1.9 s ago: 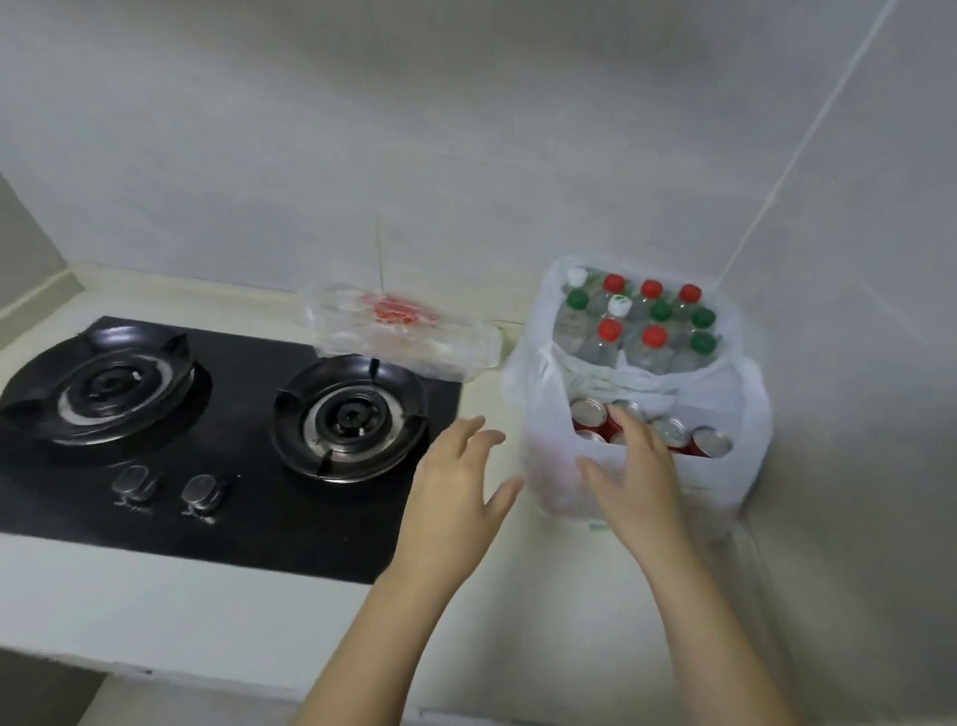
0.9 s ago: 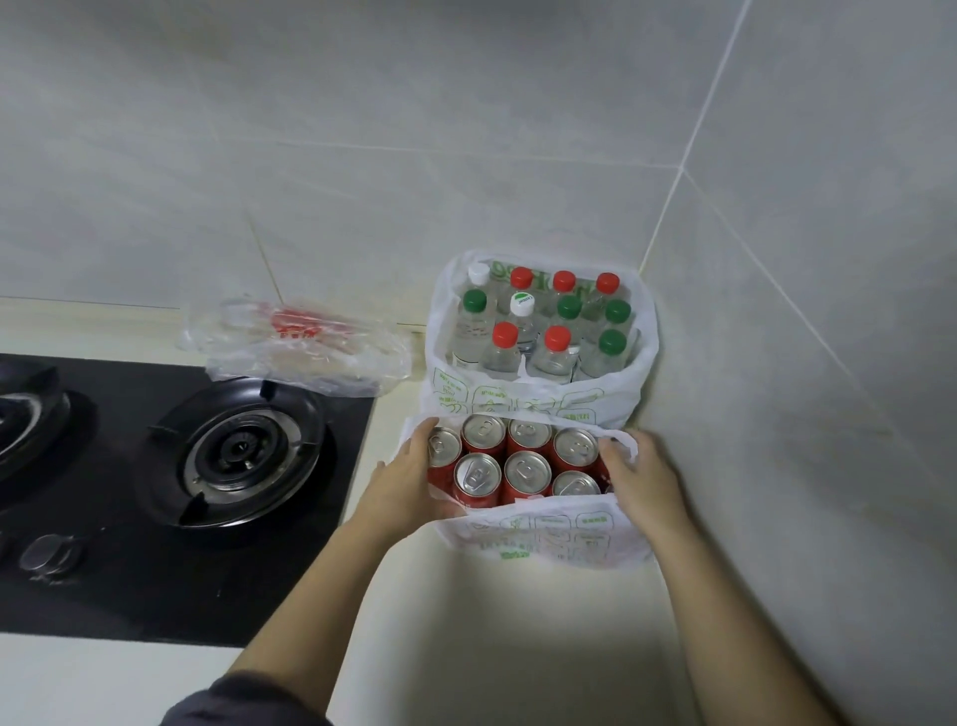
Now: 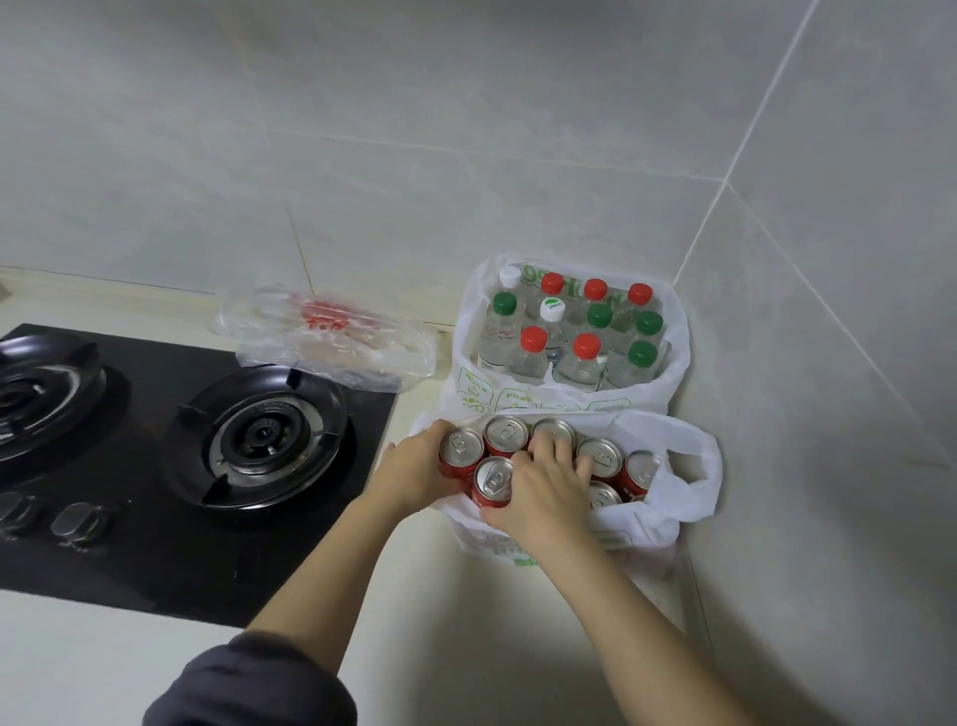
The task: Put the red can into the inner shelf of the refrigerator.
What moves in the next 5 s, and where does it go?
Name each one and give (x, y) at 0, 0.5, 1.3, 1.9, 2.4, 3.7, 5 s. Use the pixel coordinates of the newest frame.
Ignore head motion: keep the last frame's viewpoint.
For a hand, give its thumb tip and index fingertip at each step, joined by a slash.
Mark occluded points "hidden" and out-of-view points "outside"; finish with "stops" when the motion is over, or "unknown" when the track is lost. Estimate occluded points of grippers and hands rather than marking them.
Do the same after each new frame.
red cola can: (461, 454) (401, 424) (167, 696) (184, 680) (210, 668) hidden hidden
red cola can: (493, 482) (477, 437) (336, 584) (341, 576) (360, 571) hidden hidden
left hand: (477, 480)/(457, 439) (434, 443)/(397, 375) (249, 671)/(185, 651) (274, 673)/(189, 638) (287, 670)/(238, 656) unknown
right hand: (471, 500)/(514, 475) (447, 449)/(477, 388) (326, 615)/(342, 559) (334, 631)/(349, 539) (355, 645)/(374, 573) unknown

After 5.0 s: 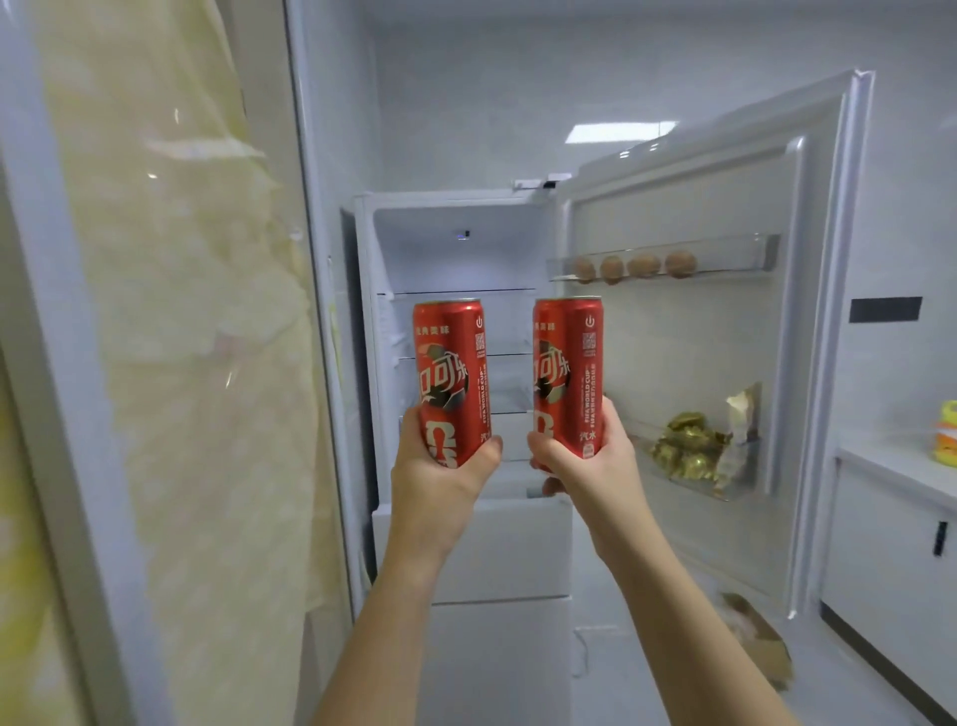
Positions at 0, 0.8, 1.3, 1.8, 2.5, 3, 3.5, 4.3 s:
red cola can: (453, 380) (452, 382) (437, 372) (417, 344) (422, 327) stops
red cola can: (568, 379) (569, 379) (525, 371) (482, 343) (470, 324) (463, 320) (462, 328) (448, 326)
left hand: (502, 428)/(451, 391) (495, 421)/(452, 395) (469, 402)/(436, 382) (439, 366)/(419, 356) (436, 334)/(420, 332) (434, 332)/(419, 329) (441, 338)/(425, 336) (436, 337)/(424, 339)
right hand: (525, 438)/(555, 393) (533, 430)/(560, 392) (504, 410)/(522, 381) (468, 372)/(482, 352) (456, 335)/(469, 329) (450, 331)/(467, 326) (450, 340)/(468, 334) (437, 338)/(453, 338)

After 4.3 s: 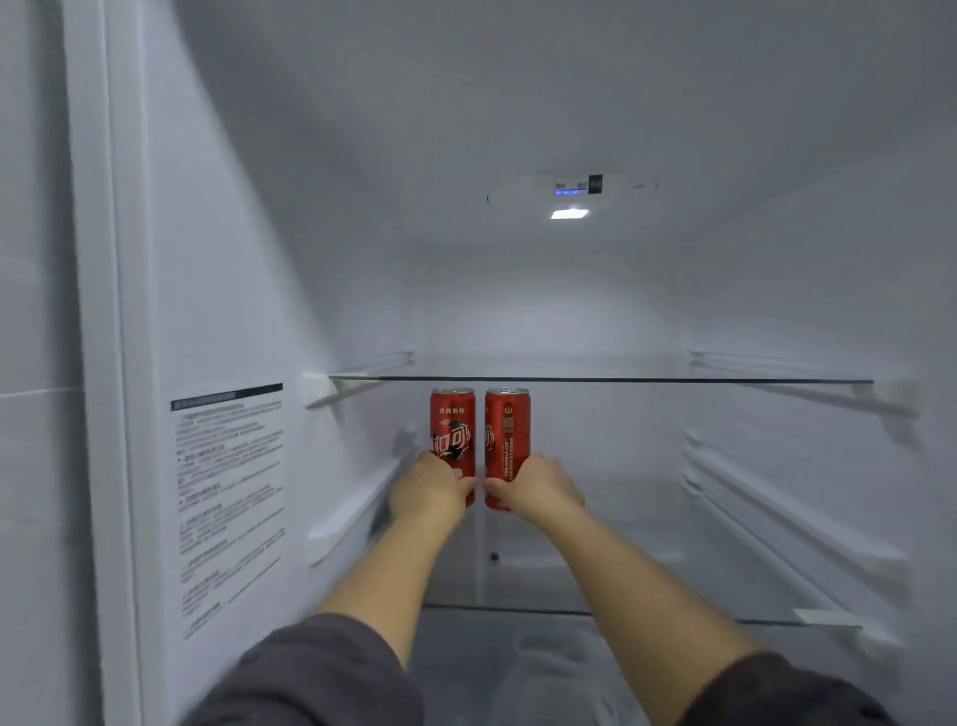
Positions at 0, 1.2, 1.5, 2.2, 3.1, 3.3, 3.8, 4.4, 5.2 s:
red cola can: (453, 440) (439, 433) (435, 431) (432, 431) (363, 585) hidden hidden hidden hidden
red cola can: (507, 445) (479, 436) (474, 433) (474, 434) (441, 587) hidden hidden hidden hidden
left hand: (474, 477)/(444, 476) (452, 480)/(441, 468) (445, 485)/(430, 456) (453, 487)/(444, 444) unknown
right hand: (478, 480)/(516, 473) (484, 472)/(491, 468) (473, 476)/(477, 466) (469, 482)/(467, 457) unknown

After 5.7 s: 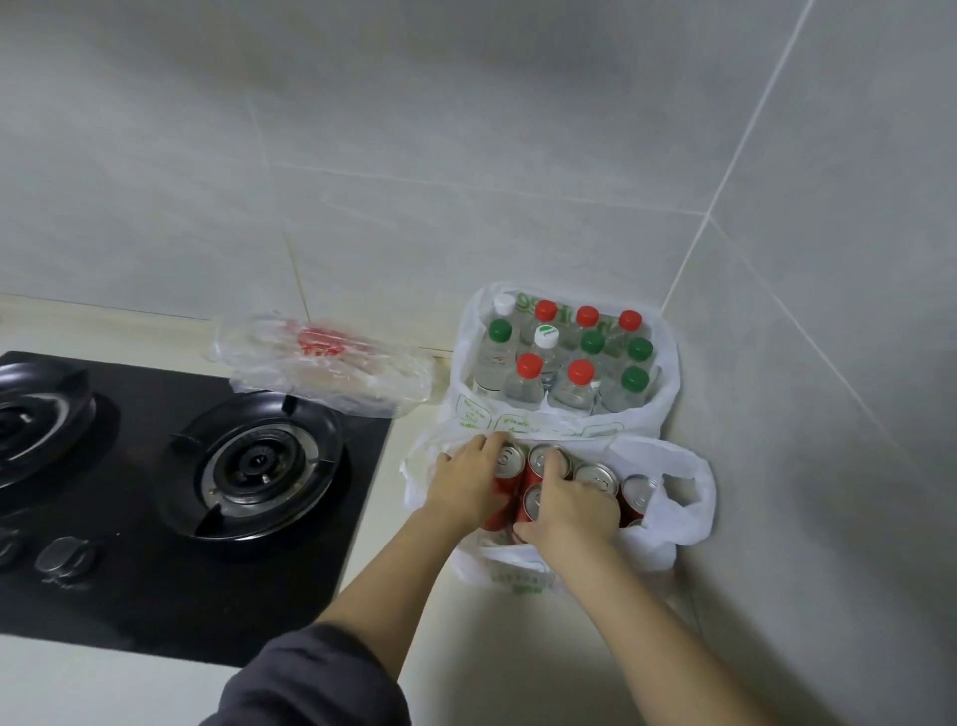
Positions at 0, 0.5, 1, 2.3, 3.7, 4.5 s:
red cola can: (507, 476) (450, 456) (164, 657) (213, 687) hidden hidden
red cola can: (534, 504) (511, 485) (333, 571) (365, 589) hidden hidden
left hand: (508, 486)/(504, 440) (470, 476)/(439, 418) (214, 656)/(138, 619) (257, 711)/(215, 702) unknown
right hand: (518, 514)/(557, 453) (499, 473)/(524, 377) (317, 583)/(344, 475) (320, 653)/(345, 617) unknown

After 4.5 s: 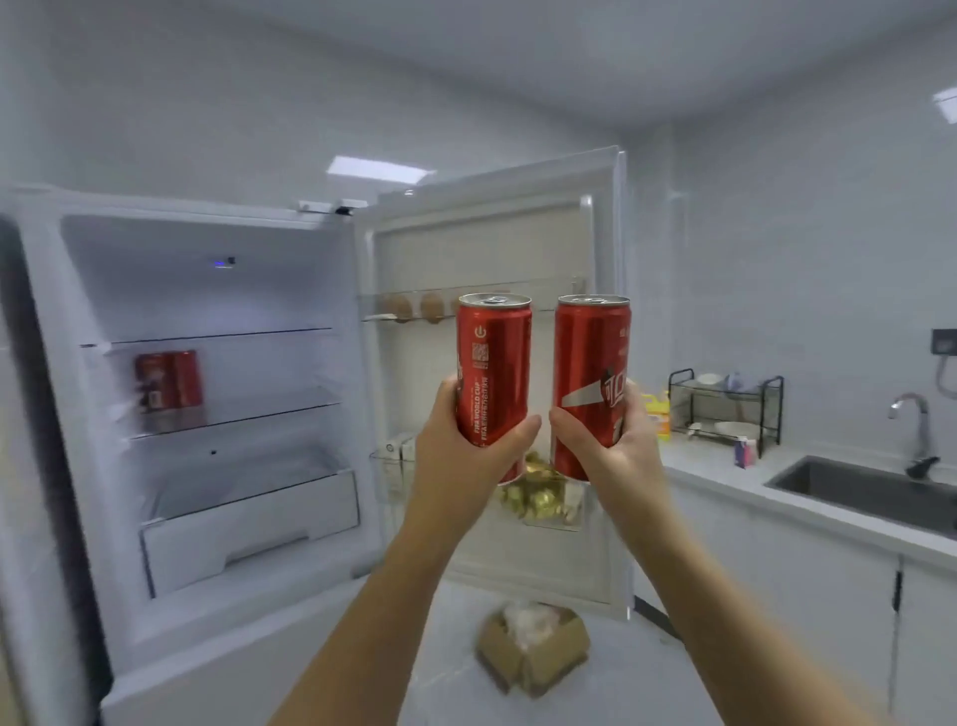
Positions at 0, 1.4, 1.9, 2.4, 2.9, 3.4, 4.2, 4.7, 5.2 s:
red cola can: (493, 385) (260, 419) (211, 415) (175, 398) (198, 373) (202, 375) (215, 384) (221, 376) (219, 376)
red cola can: (589, 385) (377, 395) (308, 393) (256, 385) (257, 368) (255, 372) (253, 380) (249, 374) (245, 373)
left hand: (540, 421)/(501, 387) (312, 427)/(267, 406) (251, 424)/(214, 407) (201, 401)/(170, 390) (217, 388)/(183, 371) (220, 384)/(188, 374) (229, 391)/(200, 385) (235, 385)/(213, 395) (228, 384)/(210, 396)
right hand: (548, 414)/(575, 379) (343, 417)/(367, 383) (283, 411)/(301, 385) (238, 397)/(259, 375) (240, 386)/(263, 363) (239, 389)/(260, 367) (237, 393)/(261, 386) stops

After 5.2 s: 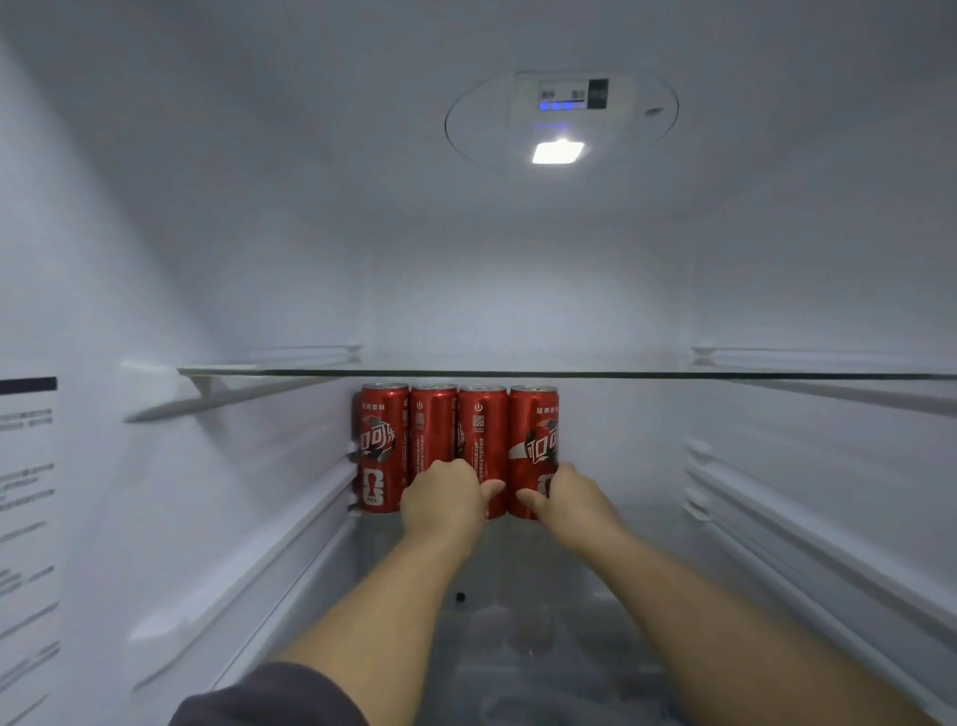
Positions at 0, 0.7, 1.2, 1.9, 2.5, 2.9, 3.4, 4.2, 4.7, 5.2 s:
left hand: (499, 476)/(460, 495) (488, 488)/(472, 495) (500, 481)/(482, 491) unknown
right hand: (519, 490)/(547, 484) (528, 497)/(533, 489) (625, 592)/(629, 523) unknown

